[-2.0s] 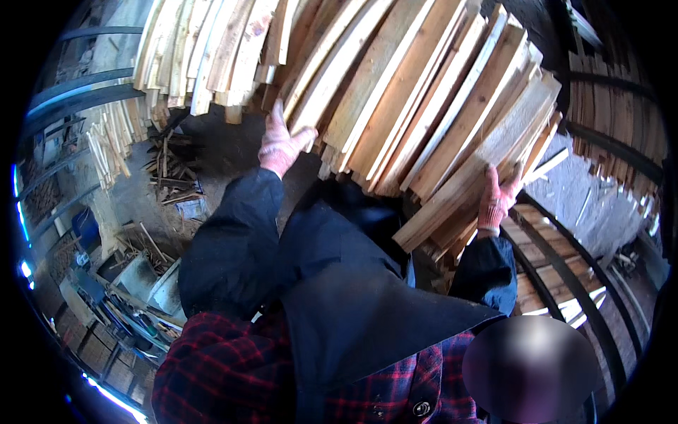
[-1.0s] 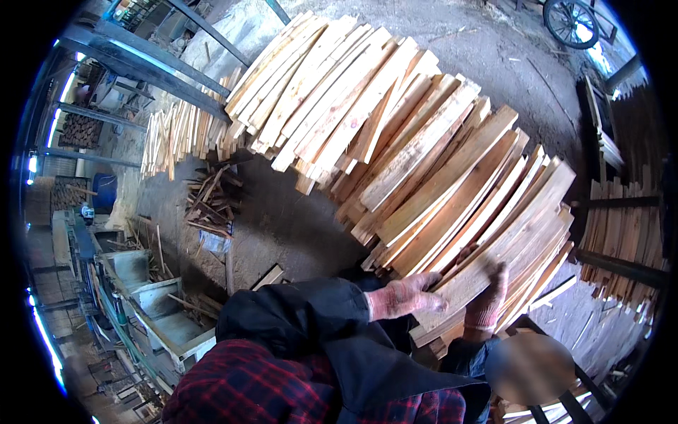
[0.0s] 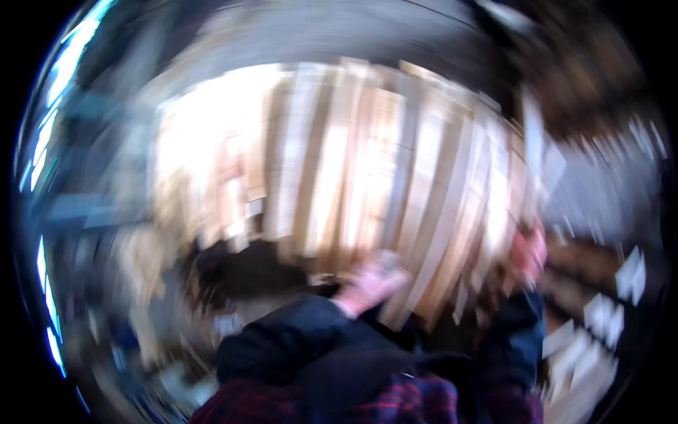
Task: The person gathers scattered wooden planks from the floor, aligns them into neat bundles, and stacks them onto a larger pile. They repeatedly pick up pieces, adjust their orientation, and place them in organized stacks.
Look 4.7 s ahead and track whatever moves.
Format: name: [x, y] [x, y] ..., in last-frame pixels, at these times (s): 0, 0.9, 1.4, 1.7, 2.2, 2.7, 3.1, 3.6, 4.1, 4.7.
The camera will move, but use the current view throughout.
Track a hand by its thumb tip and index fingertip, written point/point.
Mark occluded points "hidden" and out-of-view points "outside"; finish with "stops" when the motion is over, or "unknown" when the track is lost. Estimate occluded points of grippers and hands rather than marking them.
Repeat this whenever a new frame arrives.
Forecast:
bundle of wooden planks: [445, 201] [450, 215] [449, 213] [442, 211] [444, 222] [442, 229] [442, 229] [458, 216] [454, 196] [394, 224]
left hand: [400, 280]/[396, 261] [374, 298]/[369, 291] [412, 297]/[405, 288] [412, 292]/[404, 280] [405, 300]/[399, 287] [403, 295]/[396, 285] [409, 294]/[404, 285] [416, 282]/[378, 273] [437, 284]/[407, 274] [357, 311]/[365, 307]
right hand: [510, 228]/[516, 218] [471, 203]/[475, 191] [484, 235]/[482, 224] [482, 213]/[485, 210] [462, 244]/[480, 224] [475, 282]/[470, 291] [486, 254]/[479, 257] [488, 223]/[477, 218] [462, 222]/[492, 205] [373, 257]/[382, 230]

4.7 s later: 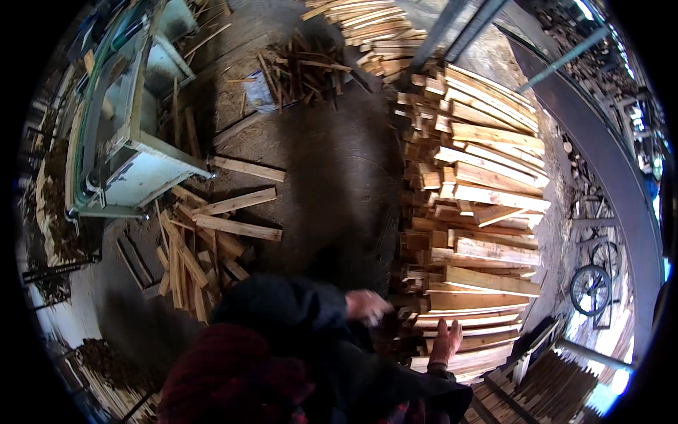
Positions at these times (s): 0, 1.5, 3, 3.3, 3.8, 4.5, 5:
tan wooden plank: [235, 202] [235, 202] [235, 202] [235, 202] [226, 201] [243, 211] [249, 211]
pale wooden plank: [238, 227] [238, 227] [238, 227] [238, 227] [238, 227] [236, 212] [244, 211]
left hand: [381, 311]/[384, 316] [266, 300]/[273, 304] [266, 252]/[268, 257] [248, 248]/[247, 252] [230, 237]/[233, 242] [255, 218]/[252, 218] [237, 238]/[221, 239]
right hand: [441, 321]/[451, 320] [315, 225]/[324, 226] [250, 182]/[254, 174] [237, 203]/[240, 197] [238, 202]/[243, 190] [248, 216]/[250, 214] [253, 216]/[256, 217]

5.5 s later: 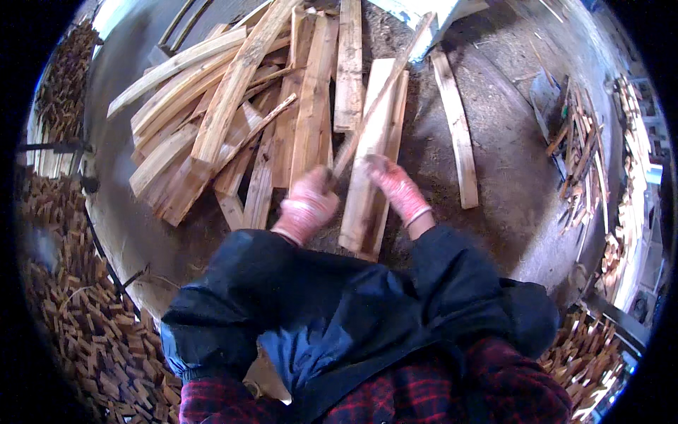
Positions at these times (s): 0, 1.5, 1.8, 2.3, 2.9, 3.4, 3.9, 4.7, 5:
tan wooden plank: [388, 164] [394, 165] [384, 162] [378, 158] [393, 144] [393, 144] [393, 144] [393, 144] hidden
pale wooden plank: [368, 154] [368, 154] [382, 136] [377, 132] [383, 131] stops
narrow pale wooden plank: [457, 127] [457, 127] [457, 127] [457, 127] [457, 127] [457, 127] [454, 117] [393, 151] [407, 148]
thin dark bark strip: [379, 95] [540, 112] stops
knotty wooden plank: [349, 66] [372, 97] [359, 149] [355, 135] [367, 119] stops
pale plank with dark mark: [261, 180] [261, 180] [267, 170] [318, 148] [336, 132] [339, 144] stops
long thin brown stick: [238, 146] [238, 146] [238, 146] [238, 146] [248, 166] [495, 140] [531, 135] stops
reddish wooden plank: [315, 101] [315, 101] [315, 101] [315, 101] [315, 101] [315, 101] [315, 101] [315, 101] [345, 139]
reddish-brown wooden plank: [288, 117] [288, 117] [288, 117] [288, 117] [288, 117] [288, 117] [288, 117] [307, 122] [322, 129]
left hand: [328, 194]/[322, 183] [353, 183]/[334, 149] [326, 174]/[297, 148] [277, 138]/[272, 133] [282, 147]/[268, 135] [471, 168]/[461, 129] [341, 141]/[298, 113] [313, 131]/[297, 127] [353, 169]/[336, 157]
right hand: [364, 166]/[362, 162] [386, 187]/[391, 188] [363, 177]/[368, 175] [369, 169]/[390, 160] [323, 185]/[348, 151] [429, 150]/[420, 146] [448, 160]/[475, 160] [370, 187]/[397, 176] [394, 166]/[399, 162]

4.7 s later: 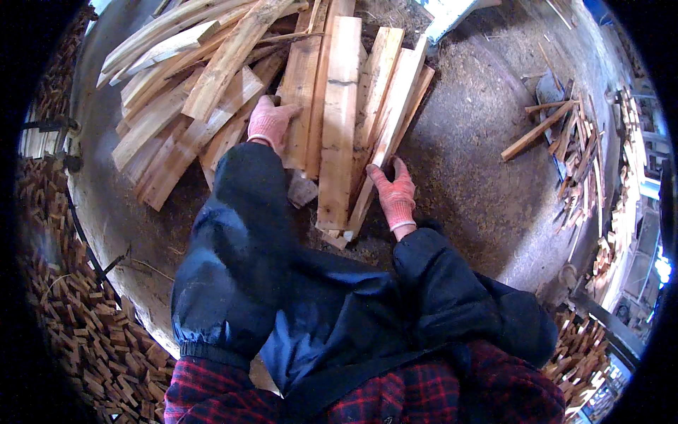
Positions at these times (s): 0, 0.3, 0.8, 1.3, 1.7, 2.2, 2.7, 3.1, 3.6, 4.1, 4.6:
narrow pale wooden plank: [390, 132] [405, 130] [380, 129] [382, 154] [398, 143] [395, 159] [391, 175] [391, 186] [377, 207] stops
reddish wooden plank: [320, 95] [346, 113] [336, 124] [385, 64] stops
reddish-brown wooden plank: [300, 95] [318, 103] [317, 89] [358, 141] [358, 179] stops
thin bent wood strip: [297, 36] [297, 36] [297, 36] [297, 36] [349, 72] [522, 113] [527, 78] hidden hidden hidden hidden
wide yellowish wooden plank: [228, 53] [228, 53] [228, 53] [228, 53] [228, 53] [228, 53] [263, 36] [346, 89] [349, 159] [352, 145] [359, 138]
light wooden plank: hidden hidden [213, 181] [213, 181] [213, 181] [213, 181] [213, 181] [213, 181] [216, 196] [280, 117] [303, 129]
left hand: [305, 107]/[287, 102] [349, 149]/[329, 136] [348, 117]/[311, 101] [354, 183]/[326, 139] [308, 88]/[304, 62] [438, 154]/[430, 126] [276, 69]/[242, 49] [306, 165]/[292, 140] [242, 223]/[241, 174] [305, 135]/[277, 94] [294, 158]/[267, 140]
right hand: [365, 169]/[393, 159] [393, 148]/[395, 145] [380, 137]/[381, 137] [372, 158]/[369, 156] [372, 162]/[372, 156] [330, 175]/[346, 144] [419, 160]/[415, 163] [419, 152]/[411, 155] [404, 130]/[418, 124] [403, 119]/[416, 111] [389, 138]/[409, 135]

